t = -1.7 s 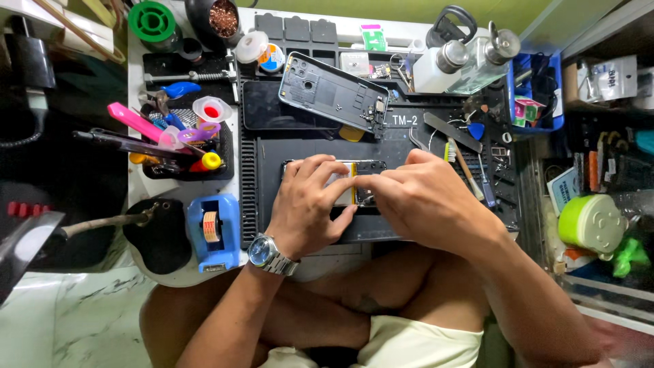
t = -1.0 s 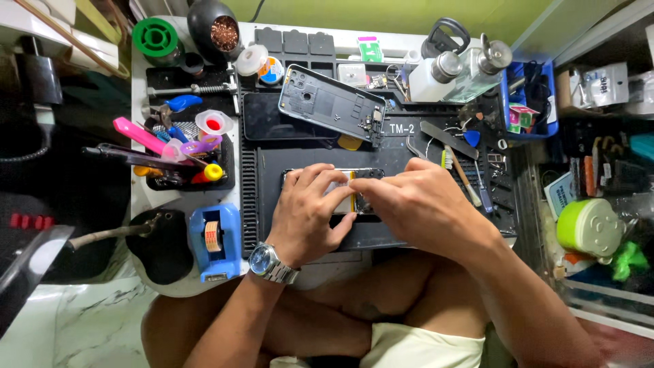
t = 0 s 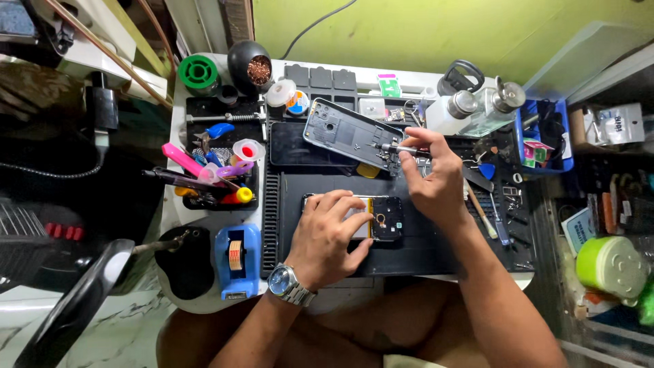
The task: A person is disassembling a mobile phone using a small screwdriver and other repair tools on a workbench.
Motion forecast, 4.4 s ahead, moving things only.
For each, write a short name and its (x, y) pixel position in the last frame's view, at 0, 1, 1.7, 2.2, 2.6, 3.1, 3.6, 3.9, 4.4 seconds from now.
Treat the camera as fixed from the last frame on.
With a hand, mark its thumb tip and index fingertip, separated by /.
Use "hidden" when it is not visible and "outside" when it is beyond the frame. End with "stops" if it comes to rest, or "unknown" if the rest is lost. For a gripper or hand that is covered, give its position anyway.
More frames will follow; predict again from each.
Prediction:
small precision screwdriver: (411, 149) (417, 148) (420, 148) (417, 147) (417, 147) (435, 159) (441, 208) (429, 208) (426, 207)
left hand: (368, 240)/(370, 219) (360, 206)/(361, 193) (369, 148)/(363, 146) (365, 150)/(361, 140) (362, 147)/(361, 144) (360, 145)/(360, 139) (377, 241)/(373, 200) (377, 241)/(375, 206) (375, 242)/(374, 207)
right hand: (404, 153)/(407, 131) (411, 153)/(415, 129) (413, 152)/(418, 130) (414, 151)/(417, 130) (415, 152)/(420, 130) (436, 164)/(446, 140) (447, 211)/(459, 200) (433, 211)/(444, 198) (431, 211)/(442, 195)

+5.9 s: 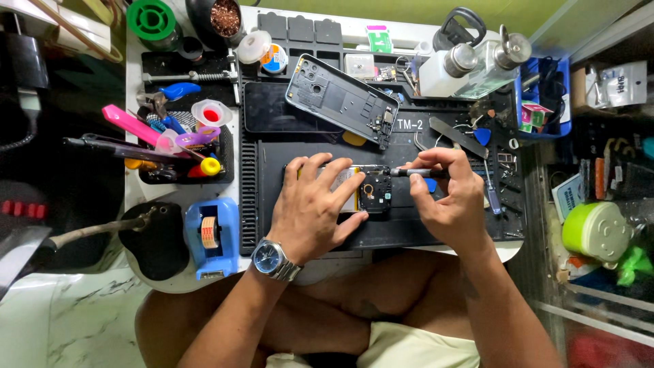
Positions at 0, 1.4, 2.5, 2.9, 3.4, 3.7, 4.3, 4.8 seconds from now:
right hand: (414, 174)/(422, 157) (411, 172)/(416, 156) (415, 173)/(421, 158) (414, 173)/(420, 157) (417, 163)/(427, 154) (418, 162)/(428, 153) (416, 161)/(424, 150) (421, 155)/(430, 149)

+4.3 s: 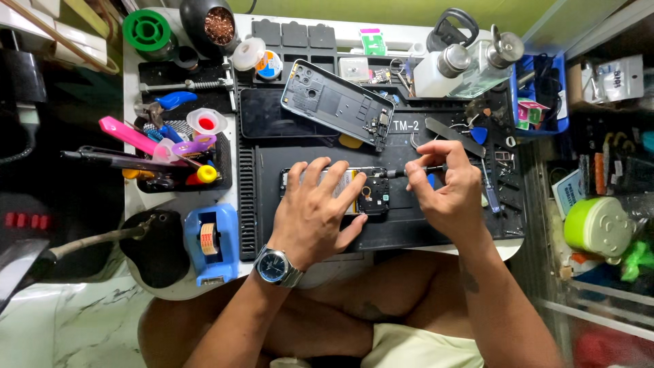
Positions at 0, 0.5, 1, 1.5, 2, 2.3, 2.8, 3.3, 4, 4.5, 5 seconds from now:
right hand: (413, 164)/(421, 153) (418, 158)/(427, 151) (424, 152)/(428, 149) (423, 154)/(427, 149) (423, 154)/(427, 150) (421, 154)/(426, 150) (416, 167)/(429, 156) (410, 170)/(422, 157) stops

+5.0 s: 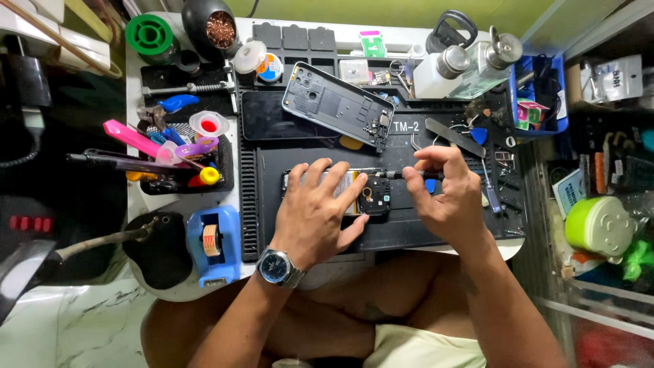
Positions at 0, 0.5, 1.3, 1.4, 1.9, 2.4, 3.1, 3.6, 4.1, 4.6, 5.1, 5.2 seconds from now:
small precision screwdriver: (408, 174) (408, 175) (400, 171) (403, 171) (414, 169) (410, 166) (418, 168) (421, 171) (415, 175) (412, 177) stops
right hand: (406, 169)/(418, 155) (406, 169)/(418, 156) (396, 166)/(404, 154) (402, 163)/(412, 151) (422, 167)/(431, 150) (420, 161)/(426, 149) (427, 162)/(433, 151) (425, 166)/(437, 160) (414, 174)/(427, 165) (412, 176)/(423, 168) stops

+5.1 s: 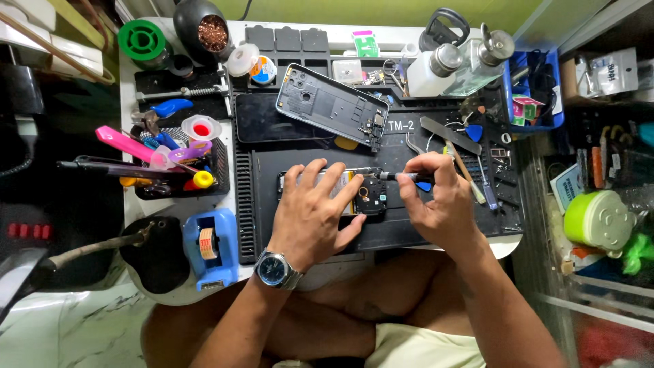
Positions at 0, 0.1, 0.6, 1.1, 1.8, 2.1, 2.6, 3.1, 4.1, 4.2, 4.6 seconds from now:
small precision screwdriver: (404, 176) (403, 176) (401, 178) (389, 174) (395, 172) (400, 176) (425, 171) (426, 173) (413, 177) stops
right hand: (402, 176)/(413, 168) (401, 176)/(412, 168) (397, 178)/(406, 169) (384, 171)/(385, 165) (390, 173)/(397, 163) (395, 175)/(405, 164) (431, 167)/(452, 156) (431, 171)/(455, 156) (411, 176)/(432, 156) stops

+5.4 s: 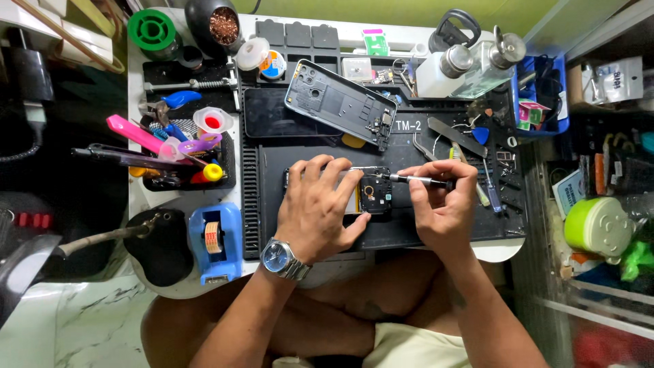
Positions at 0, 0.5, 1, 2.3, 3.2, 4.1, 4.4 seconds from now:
opened smartphone with exposed battery: (339, 191) (339, 191) (339, 191) (339, 191) (339, 191) (349, 182) (350, 194)
small precision screwdriver: (416, 180) (416, 179) (419, 179) (415, 182) (435, 172) (464, 188) (452, 189)
left hand: (363, 217)/(361, 174) (363, 217)/(361, 174) (363, 217)/(361, 174) (363, 216)/(361, 175) (366, 210)/(359, 164) (359, 181)/(365, 180) (373, 190)/(374, 197)
right hand: (413, 179)/(435, 166) (415, 179)/(437, 163) (419, 179)/(441, 163) (412, 181)/(432, 168) (441, 173)/(462, 162) (453, 188)/(459, 177) (451, 193)/(459, 182)

